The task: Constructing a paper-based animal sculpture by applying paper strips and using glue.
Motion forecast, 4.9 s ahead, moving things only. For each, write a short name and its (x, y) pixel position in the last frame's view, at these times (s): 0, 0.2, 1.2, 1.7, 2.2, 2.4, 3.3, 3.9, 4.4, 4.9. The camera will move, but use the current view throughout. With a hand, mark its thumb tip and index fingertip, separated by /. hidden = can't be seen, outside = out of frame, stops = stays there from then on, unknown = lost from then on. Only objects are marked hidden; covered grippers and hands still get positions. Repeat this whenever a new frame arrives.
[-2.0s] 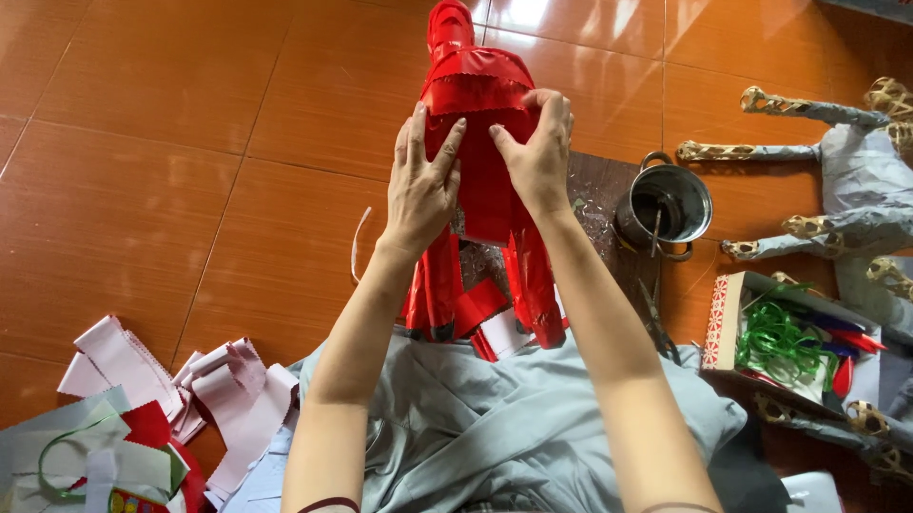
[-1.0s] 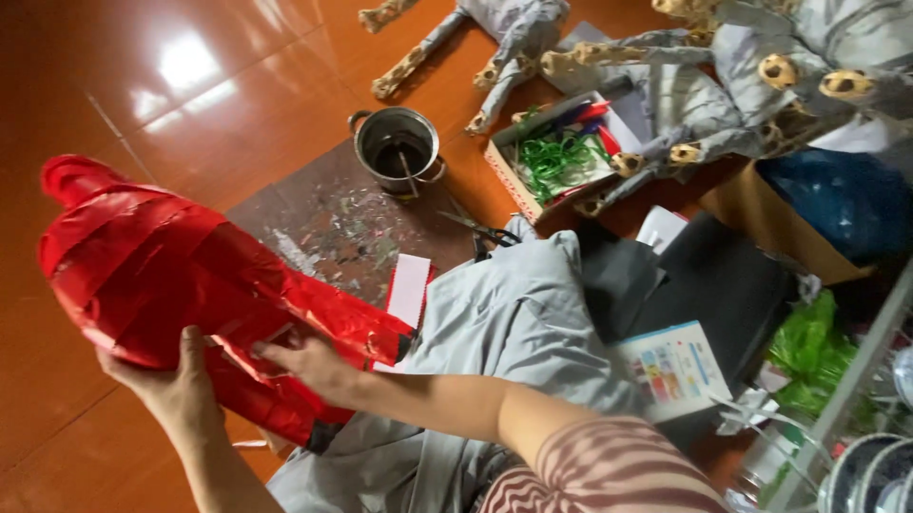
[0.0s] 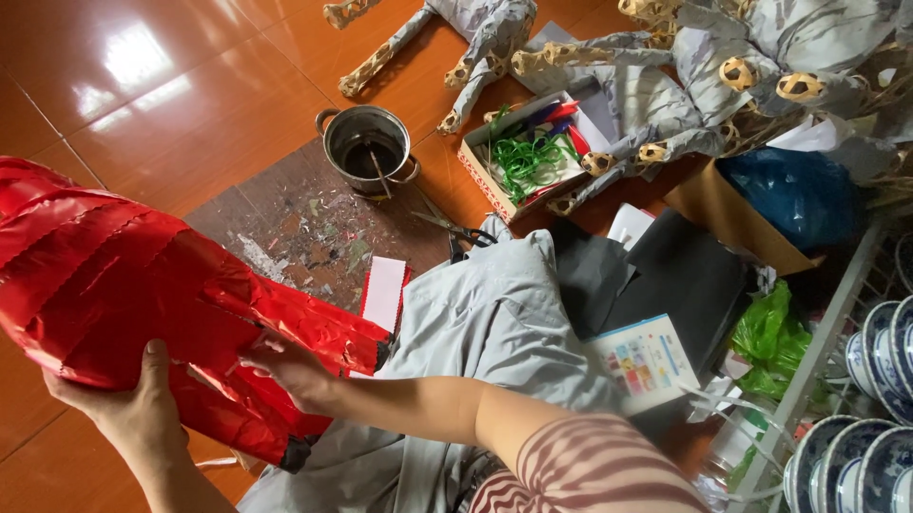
red paper horse sculpture: (128, 292) (131, 292) (161, 286) (167, 273) (152, 275) (137, 278) (131, 287) (137, 294) (126, 324) (122, 324)
left hand: (159, 343)/(53, 353) (167, 344)/(57, 350) (185, 328)/(79, 348) (189, 322)/(85, 338) (162, 329)/(77, 346) (144, 333)/(65, 350) (176, 334)/(55, 366) (167, 328)/(108, 308) (126, 401)/(57, 384) (191, 495)/(180, 492)
right hand: (238, 356)/(238, 353) (246, 349)/(242, 350) (239, 346)/(220, 340) (219, 296)/(206, 280) (196, 270)/(190, 277) (191, 287)/(187, 285) (259, 257)/(242, 252) (212, 292)/(144, 269) (207, 332)/(152, 275) (375, 360)/(362, 350)

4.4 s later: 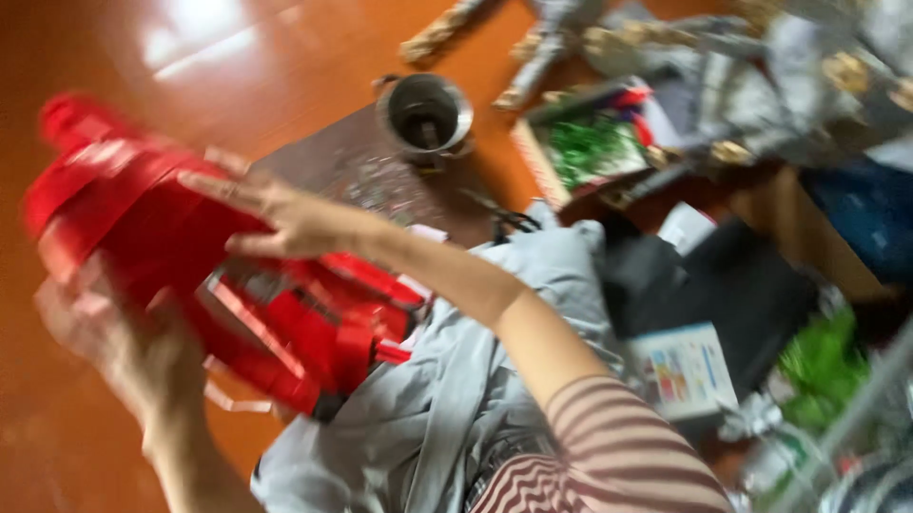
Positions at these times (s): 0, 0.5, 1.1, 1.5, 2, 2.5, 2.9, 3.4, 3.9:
red paper horse sculpture: (164, 228) (163, 239) (150, 240) (150, 242) (153, 242) (152, 237) (148, 236) (173, 228) (225, 190)
left hand: (157, 301)/(98, 271) (207, 406)/(198, 402) (246, 399)/(242, 398) (260, 398)/(255, 398) (270, 397)/(265, 394) (272, 393)/(268, 390) (274, 392)/(268, 389) (299, 359)/(304, 346) (332, 345)/(310, 326)
right hand: (236, 250)/(192, 184) (391, 311)/(380, 301) (383, 375)/(377, 375) (384, 374)/(378, 376) (385, 374)/(379, 376) (386, 372)/(381, 373) (385, 369)/(379, 370) (319, 363)/(288, 361) (299, 397)/(282, 338)

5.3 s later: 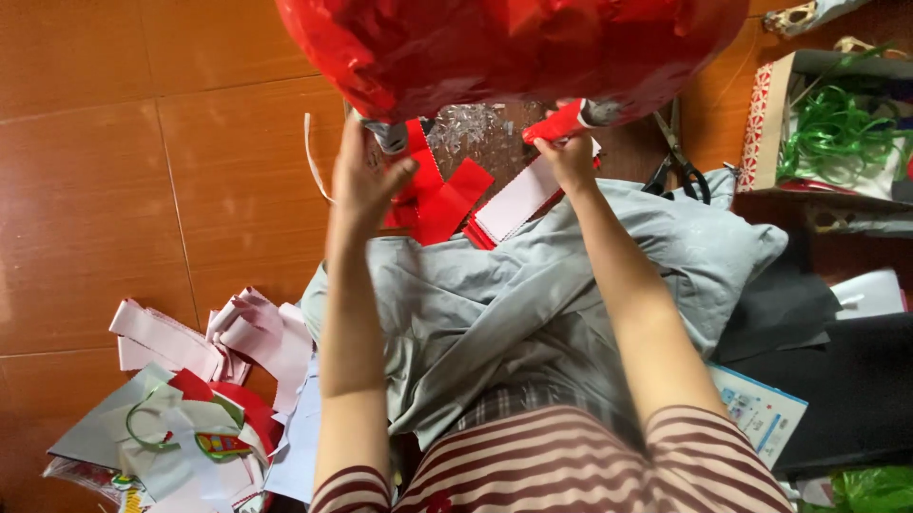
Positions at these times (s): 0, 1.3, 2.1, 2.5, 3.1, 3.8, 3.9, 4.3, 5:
red paper horse sculpture: (506, 50) (514, 61) (535, 52) (534, 73) (533, 52) stops
red paper strip with white back: (454, 200) (454, 200) (454, 200) (454, 200) (479, 192) (495, 200) (495, 209) (491, 205) (486, 196)
left hand: (423, 165)/(383, 104) (403, 118)/(408, 97) (419, 141)/(416, 128) (418, 144)/(404, 120) (482, 230)/(471, 199) (469, 216)/(468, 205) (472, 214)/(475, 205) (486, 217)/(491, 210) (494, 218)/(496, 215)
right hand: (534, 138)/(556, 105) (559, 133)/(566, 113) (558, 122)/(564, 107) (557, 117)/(563, 103) (620, 86)/(625, 67) (664, 103)/(662, 92) (666, 108)/(659, 104) (777, 159)/(786, 147) (520, 224)/(506, 208)

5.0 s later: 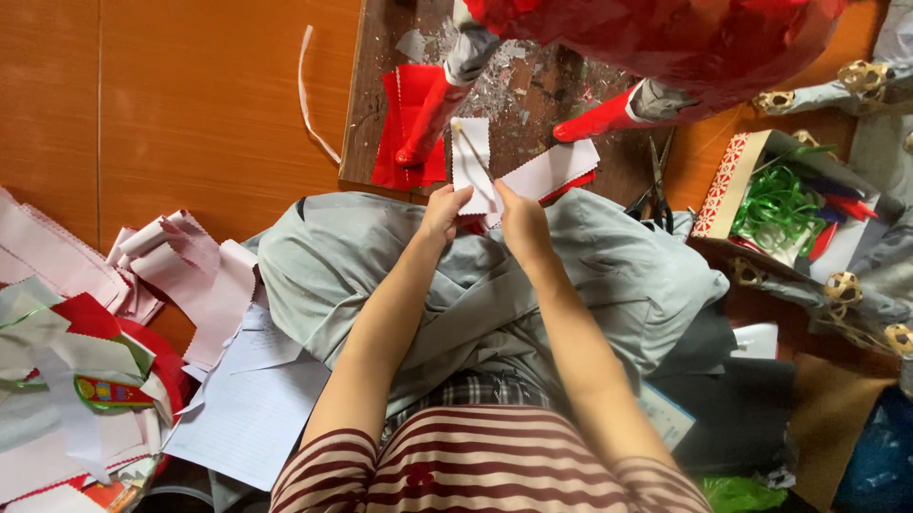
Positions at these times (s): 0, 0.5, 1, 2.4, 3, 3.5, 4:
red paper strip with white back: (471, 164) (468, 164) (475, 159) (451, 159) (457, 170) (495, 184) (498, 188)
thin wooden glue brush: (478, 160) (511, 143) (514, 247) (766, 100) stops
left hand: (471, 189)/(472, 187) (466, 195)/(473, 189) (465, 186)/(475, 184) (420, 171)/(429, 175) (421, 160)/(429, 168) (451, 164)/(468, 166) (450, 166)/(468, 165)
right hand: (509, 204)/(498, 184) (528, 201)/(523, 180) (537, 290)/(530, 269) (530, 398)/(508, 382) (381, 369)/(377, 351) unknown

